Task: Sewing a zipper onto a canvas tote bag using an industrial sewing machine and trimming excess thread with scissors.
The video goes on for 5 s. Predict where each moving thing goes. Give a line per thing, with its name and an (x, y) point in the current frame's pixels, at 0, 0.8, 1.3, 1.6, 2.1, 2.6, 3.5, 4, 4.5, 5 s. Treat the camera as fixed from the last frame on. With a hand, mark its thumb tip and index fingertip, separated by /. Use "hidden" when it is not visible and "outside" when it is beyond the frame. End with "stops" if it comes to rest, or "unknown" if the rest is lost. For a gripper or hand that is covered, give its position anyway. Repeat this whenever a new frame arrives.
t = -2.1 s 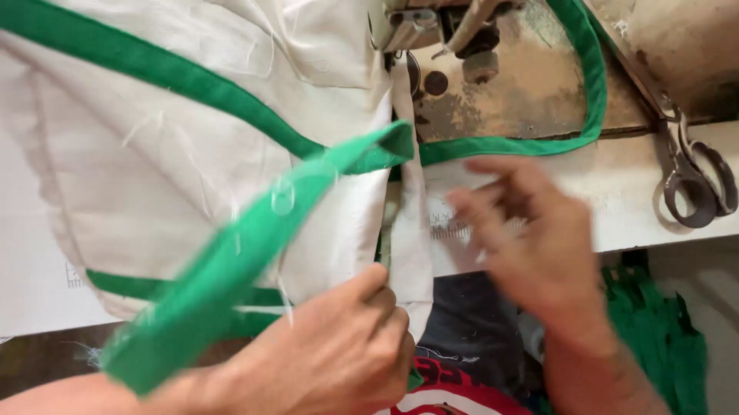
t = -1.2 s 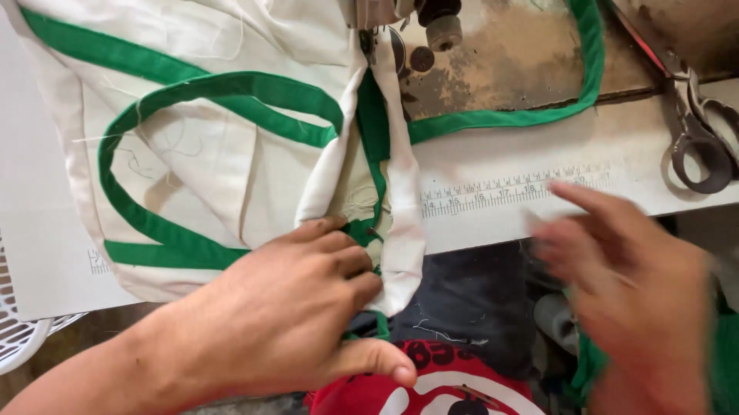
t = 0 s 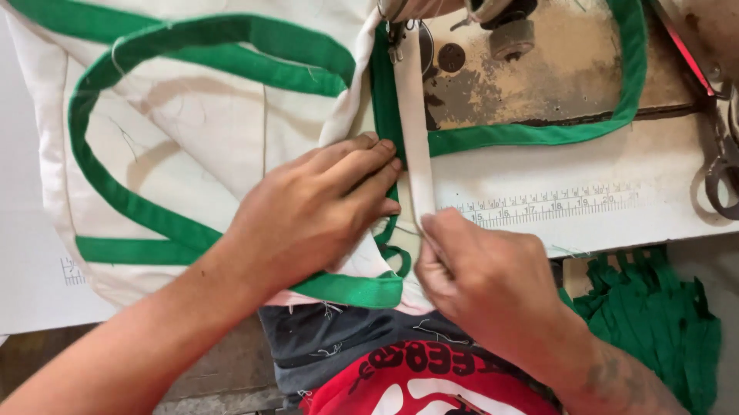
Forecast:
white canvas tote bag with green handles: (225, 138) (230, 134) (227, 132) (232, 133) (232, 137) (221, 114) (212, 75) (210, 48) (203, 35) (191, 32)
left hand: (400, 205)/(398, 165) (398, 198)/(401, 155) (400, 202)/(397, 156) (397, 200)/(390, 155) (393, 198)/(394, 161) (389, 183)/(392, 145) (393, 146)/(395, 112) (387, 116)/(387, 85) (381, 107)/(388, 80) (378, 105)/(390, 76)
right hand: (425, 238)/(432, 250) (414, 235)/(424, 216) (418, 214)/(413, 140) (417, 211)/(409, 152) (417, 214)/(407, 157) (419, 199)/(404, 138) (419, 161)/(408, 101) (416, 131)/(405, 71) (418, 125)/(407, 79) (737, 64)/outside

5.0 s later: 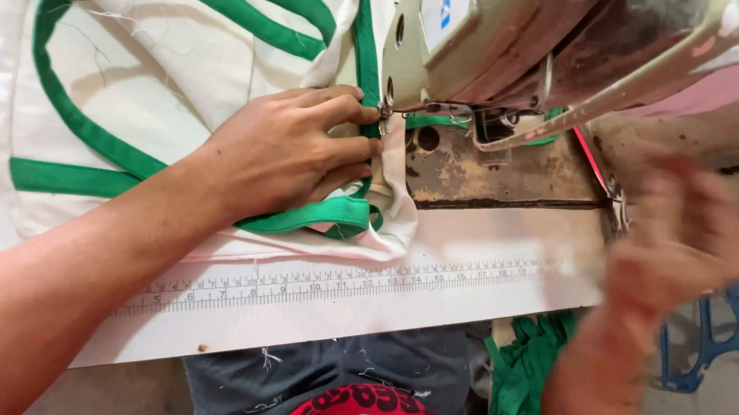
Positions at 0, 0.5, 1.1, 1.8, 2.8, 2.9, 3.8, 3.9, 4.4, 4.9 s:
white canvas tote bag with green handles: (208, 81) (208, 76) (211, 160) (220, 108) (211, 120) (214, 122) (201, 100) (198, 95) (209, 113) (228, 107)
left hand: (373, 172)/(385, 148) (372, 166)/(371, 148) (402, 347)/(390, 373) (396, 183)/(401, 190) (377, 230)/(386, 186) (382, 227)/(386, 185) (378, 208)/(382, 169) (377, 201)/(379, 163) (325, 269)/(330, 272) (433, 272)/(457, 276)
right hand: (630, 178)/(658, 170) (699, 227)/(706, 205) (414, 212)/(413, 206) (414, 213)/(429, 183) (427, 216)/(403, 186) (415, 214)/(407, 180) (410, 206)/(391, 168) (409, 202)/(390, 161) (410, 202)/(396, 151) (407, 272)/(400, 251)

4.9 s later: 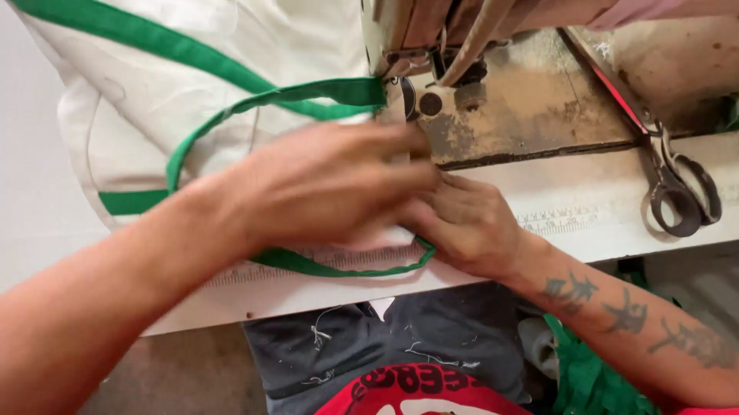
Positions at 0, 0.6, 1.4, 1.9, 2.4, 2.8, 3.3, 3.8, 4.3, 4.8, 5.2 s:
white canvas tote bag with green handles: (219, 98) (220, 114) (218, 119) (209, 119) (214, 116) (217, 137) (217, 124) (212, 128) (207, 118) (203, 107) (195, 131)
left hand: (421, 220)/(448, 222) (389, 197)/(393, 135) (378, 206)/(388, 129) (375, 195)/(380, 118) (381, 262)/(376, 189) (415, 259)/(395, 256) (397, 228)/(395, 153) (391, 253)/(383, 155) (392, 249)/(382, 155) (327, 203)/(325, 192) (384, 194)/(388, 169)
right hand: (408, 230)/(400, 212) (408, 208)/(390, 187) (397, 171)/(392, 125) (391, 160)/(391, 112) (394, 141)/(391, 94) (409, 204)/(389, 186) (409, 193)/(395, 169) (414, 195)/(396, 174) (415, 182)/(393, 168) (400, 195)/(380, 156) (415, 212)/(389, 196)

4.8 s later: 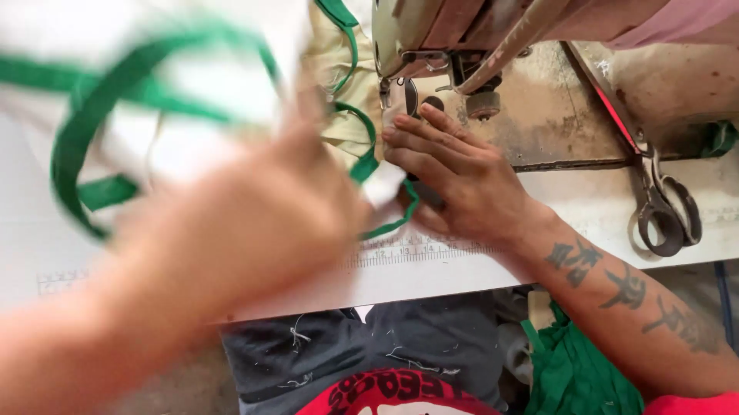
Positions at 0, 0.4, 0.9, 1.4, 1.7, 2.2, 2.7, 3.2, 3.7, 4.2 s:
white canvas tote bag with green handles: (196, 92) (186, 117) (187, 121) (186, 129) (191, 126) (187, 114) (198, 130) (220, 159) (203, 166) (206, 149)
left hand: (324, 204)/(322, 192) (384, 197)/(389, 172) (386, 199)/(397, 134) (377, 211)/(397, 149) (372, 209)/(395, 146) (377, 184)/(394, 118) (347, 295)/(338, 207) (400, 277)/(386, 236) (365, 196)/(401, 161) (365, 169)/(396, 142)
right hand: (399, 199)/(382, 158) (414, 218)/(387, 200) (414, 228)/(384, 200) (396, 170)/(396, 127) (397, 167)/(395, 128) (398, 146)/(396, 101) (432, 222)/(448, 166) (403, 209)/(396, 192) (404, 213)/(395, 192) (409, 181)/(394, 169)

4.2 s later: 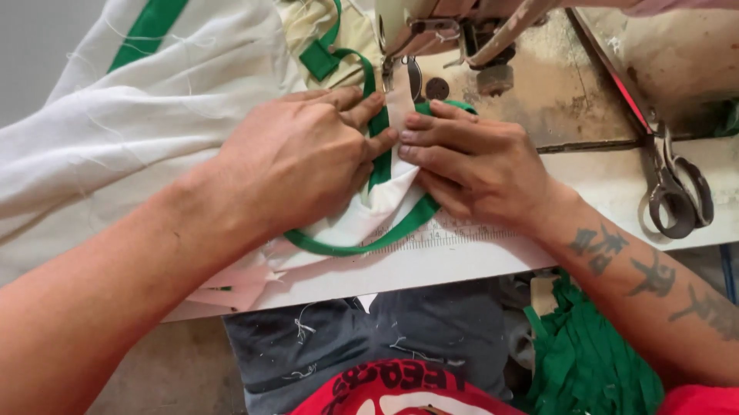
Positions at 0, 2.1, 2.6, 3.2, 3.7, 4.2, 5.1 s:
white canvas tote bag with green handles: (202, 138) (175, 99) (154, 133) (79, 261) (84, 255) (102, 246) outside
metal scissors: (656, 135) (656, 135) (656, 135) (656, 135) (452, 208) (337, 231) (361, 280)
left hand: (369, 156)/(400, 128) (405, 132)/(368, 11) (367, 171)/(326, 51) (322, 261)/(263, 147) (331, 248)/(285, 124) (332, 250)/(277, 121) (197, 338)/(220, 348)

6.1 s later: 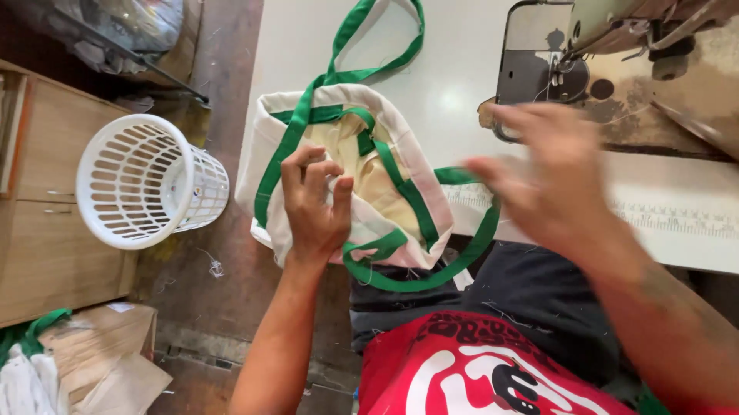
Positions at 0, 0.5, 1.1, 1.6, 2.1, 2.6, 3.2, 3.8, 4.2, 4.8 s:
white canvas tote bag with green handles: (341, 184) (233, 51) (294, 61) (253, 92) (266, 126) (302, 100) (312, 128) (307, 170) (307, 181) (152, 394)
left hand: (344, 181)/(336, 173) outside outside (52, 11)/(117, 3) (138, 75)/(151, 104) (140, 220)/(140, 237) (225, 200)/(180, 175) (397, 182)/(416, 136) (204, 173)/(204, 155) (143, 392)/(138, 370)
right hand: (468, 169)/(493, 114) outside outside (218, 1)/(200, 22) (200, 96)/(234, 100) (340, 138)/(355, 140) (426, 75)/outside (402, 210)/(409, 130) (380, 212)/(369, 146) (288, 188)/(291, 129)

